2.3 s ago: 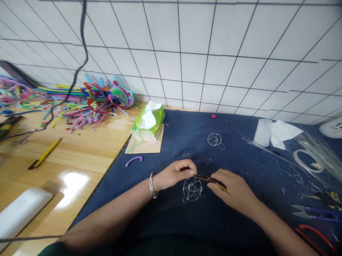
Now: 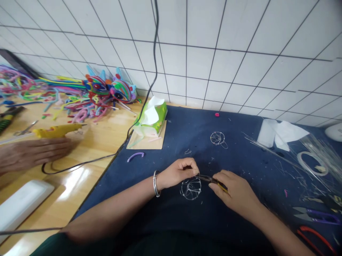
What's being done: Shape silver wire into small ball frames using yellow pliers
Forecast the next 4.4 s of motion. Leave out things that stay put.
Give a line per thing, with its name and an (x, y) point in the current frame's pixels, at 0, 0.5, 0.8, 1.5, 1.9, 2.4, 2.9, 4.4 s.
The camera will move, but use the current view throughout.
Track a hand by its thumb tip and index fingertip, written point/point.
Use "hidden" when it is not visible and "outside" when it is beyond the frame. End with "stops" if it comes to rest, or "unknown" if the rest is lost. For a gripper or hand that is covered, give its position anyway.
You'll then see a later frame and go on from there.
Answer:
silver wire ball frame: (191, 188) (196, 190) (194, 190) (193, 189) (196, 186) (196, 188) (196, 187) (198, 183)

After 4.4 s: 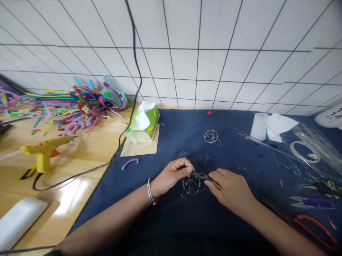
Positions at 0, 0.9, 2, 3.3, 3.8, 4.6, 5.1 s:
yellow-handled pliers: (209, 179) (210, 175) (208, 178) (205, 179) (205, 179) (215, 171) (215, 172)
left hand: (193, 168)/(192, 172) (191, 171)/(193, 170) (188, 174)/(188, 177) (186, 174)/(187, 177) (186, 174)/(187, 177) (188, 173)/(187, 176) (190, 173)/(189, 176)
right hand: (210, 181)/(213, 183) (209, 178)/(209, 179) (208, 182)/(209, 180) (208, 184)/(209, 181) (208, 184)/(208, 181) (215, 176)/(216, 178) (216, 177)/(215, 177)

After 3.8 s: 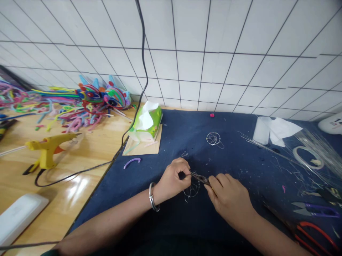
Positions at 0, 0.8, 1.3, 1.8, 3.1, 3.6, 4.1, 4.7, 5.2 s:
yellow-handled pliers: (207, 181) (217, 174) (218, 175) (216, 175) (214, 176) (213, 177) (210, 181) stops
silver wire ball frame: (191, 187) (191, 184) (193, 184) (197, 182) (194, 187) (195, 188) (192, 189) stops
left hand: (188, 175)/(189, 179) (191, 174)/(189, 178) (192, 175)/(192, 178) (194, 181)/(195, 182) (194, 179)/(197, 180) (193, 180)/(195, 183) (195, 177)/(195, 179) (195, 172)/(193, 176) (193, 174)/(192, 176)
right hand: (210, 186)/(210, 184) (218, 179)/(218, 181) (218, 180)/(218, 180) (218, 178)/(218, 172) (220, 179)/(219, 173) (219, 180)/(218, 174) (215, 183)/(214, 177) stops

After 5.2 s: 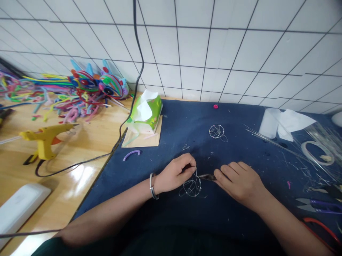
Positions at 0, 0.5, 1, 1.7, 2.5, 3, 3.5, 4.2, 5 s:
yellow-handled pliers: (212, 177) (210, 179) (209, 179) (219, 168) (216, 176) (216, 175) (210, 173) (209, 178) (211, 179)
silver wire ball frame: (192, 185) (192, 187) (193, 189) (197, 178) (198, 181) (196, 181) (197, 191) (193, 197) (193, 191)
left hand: (195, 168)/(194, 171) (189, 170)/(192, 173) (194, 174)/(192, 176) (191, 166)/(195, 168) (192, 169)/(197, 172) (191, 171)/(194, 173) (197, 175)/(196, 177) (196, 178)/(198, 179) (195, 175)/(196, 177)
right hand: (220, 178)/(217, 173) (218, 179)/(215, 175) (217, 180)/(214, 175) (221, 171)/(221, 166) (218, 178)/(217, 175) (219, 178)/(219, 174) (205, 182)/(203, 175) (204, 187)/(202, 182) (205, 185)/(205, 184)

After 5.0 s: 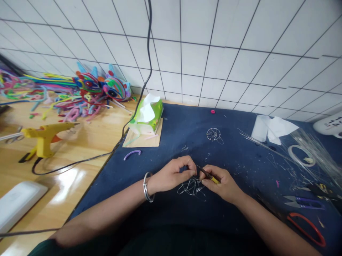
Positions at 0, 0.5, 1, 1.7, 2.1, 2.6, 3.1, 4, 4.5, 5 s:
yellow-handled pliers: (209, 176) (209, 176) (208, 176) (208, 174) (214, 169) (211, 173) stops
silver wire ball frame: (192, 186) (192, 185) (193, 187) (191, 182) (187, 177) (188, 177) (190, 174) stops
left hand: (194, 171)/(195, 173) (194, 170)/(195, 172) (189, 175)/(195, 178) (194, 168)/(195, 171) (191, 163)/(191, 167) stops
right hand: (203, 181)/(203, 180) (204, 180)/(203, 181) (204, 181)/(202, 182) (204, 178)/(202, 178) (213, 175)/(211, 168) (212, 178)/(210, 173) (212, 177)/(210, 173) (212, 178)/(210, 175) stops

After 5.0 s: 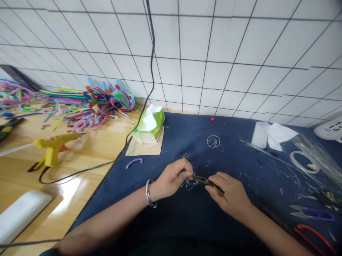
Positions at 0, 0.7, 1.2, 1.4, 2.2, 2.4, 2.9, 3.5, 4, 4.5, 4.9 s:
right hand: (211, 187)/(209, 184) (208, 189)/(210, 191) (210, 187)/(209, 185) (214, 183)/(213, 179) (207, 190)/(208, 188) (207, 191)/(208, 190) (214, 186)/(213, 181) (213, 187)/(211, 183) (213, 189)/(211, 186) (212, 189)/(211, 187) (210, 192)/(210, 190)

